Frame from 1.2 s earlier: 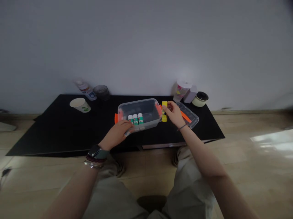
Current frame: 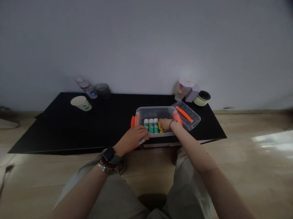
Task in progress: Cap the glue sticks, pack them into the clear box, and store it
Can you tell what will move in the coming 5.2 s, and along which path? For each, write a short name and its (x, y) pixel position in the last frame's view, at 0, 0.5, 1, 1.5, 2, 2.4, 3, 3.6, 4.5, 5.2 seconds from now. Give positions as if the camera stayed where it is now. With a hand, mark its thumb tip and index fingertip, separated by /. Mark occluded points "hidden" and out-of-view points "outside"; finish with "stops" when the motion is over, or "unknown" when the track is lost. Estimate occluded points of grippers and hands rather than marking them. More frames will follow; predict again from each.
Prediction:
clear lid with orange handle: (185, 115) (185, 115) (185, 115) (184, 115) (191, 108) (179, 104) (160, 115) stops
yellow glue stick: (161, 127) (172, 123) stops
left hand: (149, 139)/(149, 136) (149, 139)/(150, 135) (138, 124)/(133, 113) (140, 124)/(138, 125) (141, 122)/(140, 123) (142, 119)/(137, 118) (138, 114)/(138, 117) (139, 113)/(136, 109) (148, 112)/(145, 103) (150, 114)/(145, 102)
right hand: (159, 126)/(159, 122) (158, 114)/(157, 114) unknown

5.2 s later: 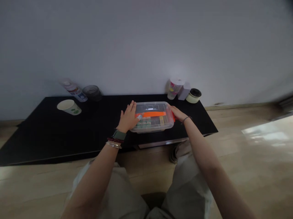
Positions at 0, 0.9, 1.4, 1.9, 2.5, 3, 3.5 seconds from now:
right hand: (167, 105)/(167, 107) (164, 108)/(167, 110) (165, 108)/(167, 109) (159, 110)/(163, 101) (163, 107)/(165, 98) stops

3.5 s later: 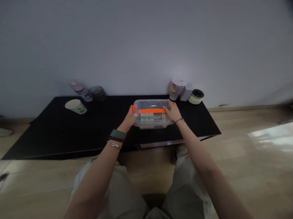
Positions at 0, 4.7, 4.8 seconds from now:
white drawer: (168, 144) (181, 186) (181, 185)

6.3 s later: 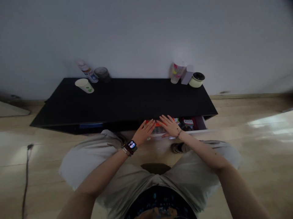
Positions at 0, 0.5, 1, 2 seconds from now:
white drawer: (175, 134) (174, 126) (175, 121) (175, 120)
left hand: (152, 137)/(156, 124) (151, 127)/(155, 117) (150, 120)/(155, 115) (152, 126)/(155, 124)
right hand: (162, 137)/(157, 121) (161, 127)/(158, 118) (160, 119)/(156, 116) (160, 124)/(156, 123)

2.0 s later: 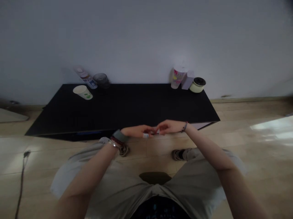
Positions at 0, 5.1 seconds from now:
left hand: (151, 136)/(155, 133) (157, 182)/(161, 170)
right hand: (160, 133)/(155, 131) (177, 120)/(177, 115)

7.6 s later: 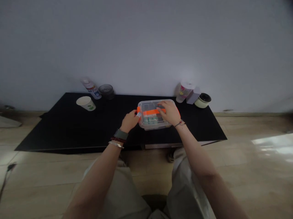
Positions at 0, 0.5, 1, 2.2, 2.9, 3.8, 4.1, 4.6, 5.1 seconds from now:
clear plastic box with orange latches: (157, 116) (157, 117) (153, 115) (143, 108) (140, 107) stops
clear lid with orange handle: (157, 112) (156, 113) (184, 96) (186, 116) stops
green and white glue stick: hidden hidden (155, 118) (155, 118) (160, 105) (155, 130) (149, 120) (151, 116) (152, 119)
white glue stick cap: hidden hidden (154, 115) (154, 115) (166, 98) (172, 120) hidden hidden hidden
left hand: (139, 114)/(139, 112) (135, 115)/(138, 118) (135, 115)/(135, 119) (143, 123)/(145, 116) (135, 117)/(140, 112) (157, 130)/(155, 134) (150, 122)/(146, 122) (150, 120)/(149, 117) (150, 124)/(150, 118)
right hand: (158, 108)/(157, 106) (150, 114)/(155, 112) (185, 92)/(183, 97) unknown

